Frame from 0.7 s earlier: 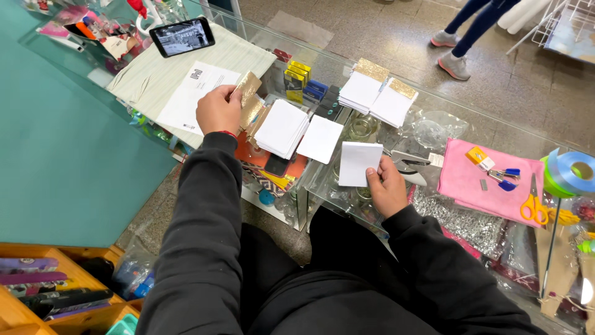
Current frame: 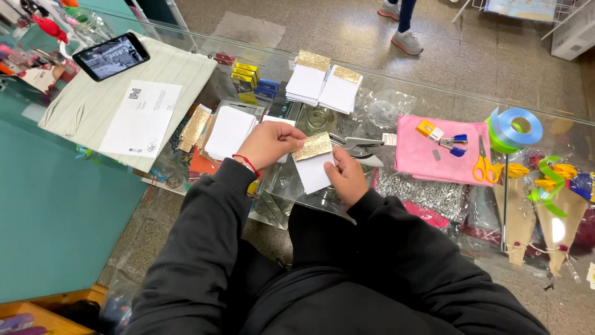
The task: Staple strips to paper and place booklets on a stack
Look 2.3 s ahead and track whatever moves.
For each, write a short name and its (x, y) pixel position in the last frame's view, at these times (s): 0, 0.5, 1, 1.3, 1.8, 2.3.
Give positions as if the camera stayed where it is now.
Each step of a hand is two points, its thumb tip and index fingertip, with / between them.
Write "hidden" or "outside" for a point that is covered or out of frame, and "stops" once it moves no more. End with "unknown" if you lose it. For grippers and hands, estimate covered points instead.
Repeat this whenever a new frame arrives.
small white paper bundle: (315, 168) (316, 172) (316, 172) (316, 168) (328, 144) (345, 157)
gold glitter strip: (312, 146) (310, 152) (308, 151) (305, 149) (306, 148) (323, 162)
left hand: (301, 143)/(303, 139) (299, 153)/(306, 143) (308, 158)/(304, 152) (306, 155)/(303, 150) (312, 145)/(310, 145) (327, 158)/(328, 160)
right hand: (327, 163)/(320, 152) (326, 164)/(320, 156) (326, 166)/(319, 156) (328, 162)/(326, 152) (316, 178)/(323, 160) (317, 186)/(326, 139)

